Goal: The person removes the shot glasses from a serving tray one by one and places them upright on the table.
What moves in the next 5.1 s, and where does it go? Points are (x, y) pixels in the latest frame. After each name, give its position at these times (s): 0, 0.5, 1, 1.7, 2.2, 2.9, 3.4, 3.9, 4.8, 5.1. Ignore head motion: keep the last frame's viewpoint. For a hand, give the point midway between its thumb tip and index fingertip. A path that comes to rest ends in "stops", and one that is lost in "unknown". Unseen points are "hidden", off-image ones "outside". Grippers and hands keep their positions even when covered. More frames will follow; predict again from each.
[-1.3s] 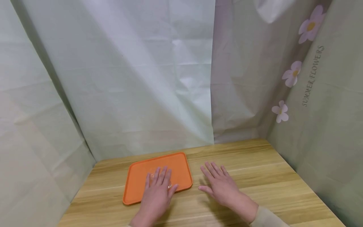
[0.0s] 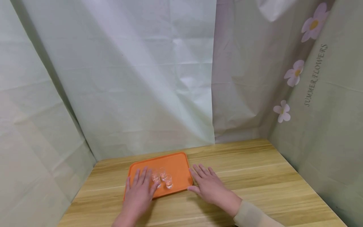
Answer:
orange serving tray: (159, 177) (159, 177) (159, 177) (159, 177) (159, 177) (163, 177) (170, 176) (176, 176) (185, 175) (187, 175)
clear shot glass: (169, 183) (169, 183) (169, 183) (169, 183) (169, 182) (173, 182) (180, 182) (186, 182) (195, 182) (197, 183)
clear shot glass: (163, 175) (163, 175) (163, 175) (163, 175) (163, 175) (167, 175) (174, 174) (180, 174) (189, 174) (191, 174)
clear shot glass: (158, 182) (158, 182) (158, 182) (158, 182) (157, 182) (162, 182) (168, 181) (174, 181) (184, 181) (185, 181)
clear shot glass: (155, 175) (155, 175) (155, 175) (155, 175) (154, 176) (158, 175) (165, 175) (171, 174) (181, 174) (182, 173)
left hand: (148, 176) (138, 177) (131, 181) (128, 186) (128, 187) (134, 186) (140, 185) (145, 184) unknown

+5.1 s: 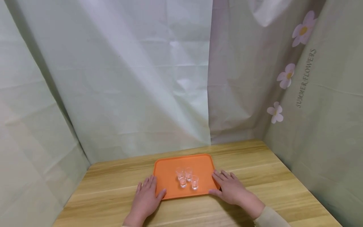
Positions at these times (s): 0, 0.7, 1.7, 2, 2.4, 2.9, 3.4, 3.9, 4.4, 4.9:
clear shot glass: (195, 183) (195, 183) (195, 183) (195, 183) (195, 184) (195, 184) (196, 183) (208, 173) (220, 165) (225, 159)
right hand: (205, 184) (200, 178) (192, 182) (191, 182) (188, 185) (187, 185) (189, 184) (201, 174) (213, 165) (218, 158)

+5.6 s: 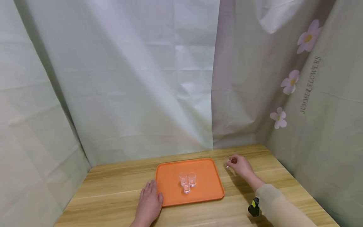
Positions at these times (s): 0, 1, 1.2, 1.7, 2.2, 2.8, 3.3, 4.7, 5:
clear shot glass: (192, 180) (192, 180) (192, 180) (192, 180) (192, 180) (192, 180) (192, 180) (203, 176) (210, 173)
right hand: (222, 163) (203, 168) (198, 172) (190, 177) (186, 180) (185, 181) (185, 182) (195, 177) (202, 175)

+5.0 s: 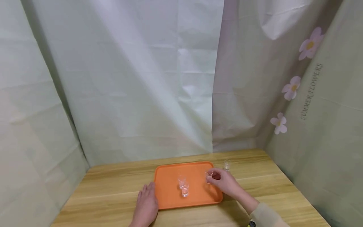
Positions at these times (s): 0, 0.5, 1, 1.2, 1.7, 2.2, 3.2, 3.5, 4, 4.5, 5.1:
clear shot glass: (209, 177) (223, 172) (235, 171) (239, 170) (243, 168) (240, 167) (236, 166) stops
right hand: (201, 178) (215, 174) (227, 171) (231, 170) (235, 168) (233, 167) (229, 165) (229, 165) (232, 165) (224, 162) (201, 177)

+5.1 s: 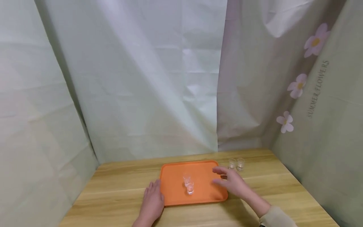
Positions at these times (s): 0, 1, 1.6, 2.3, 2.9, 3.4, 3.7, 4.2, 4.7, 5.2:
clear shot glass: (190, 189) (190, 189) (189, 188) (189, 187) (197, 187) (215, 180) (226, 175) (235, 175) stops
right hand: (205, 175) (188, 188) (184, 191) (182, 190) (189, 188) (207, 181) (217, 177) (227, 175) stops

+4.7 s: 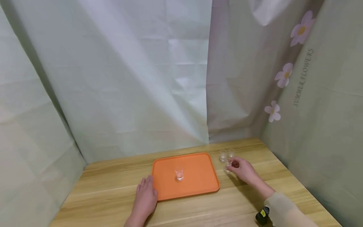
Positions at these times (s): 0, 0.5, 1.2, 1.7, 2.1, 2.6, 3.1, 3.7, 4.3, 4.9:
right hand: (222, 166) (221, 166) (220, 166) (223, 163) (219, 159) (197, 167) (185, 177) (179, 176) (177, 176) (173, 177)

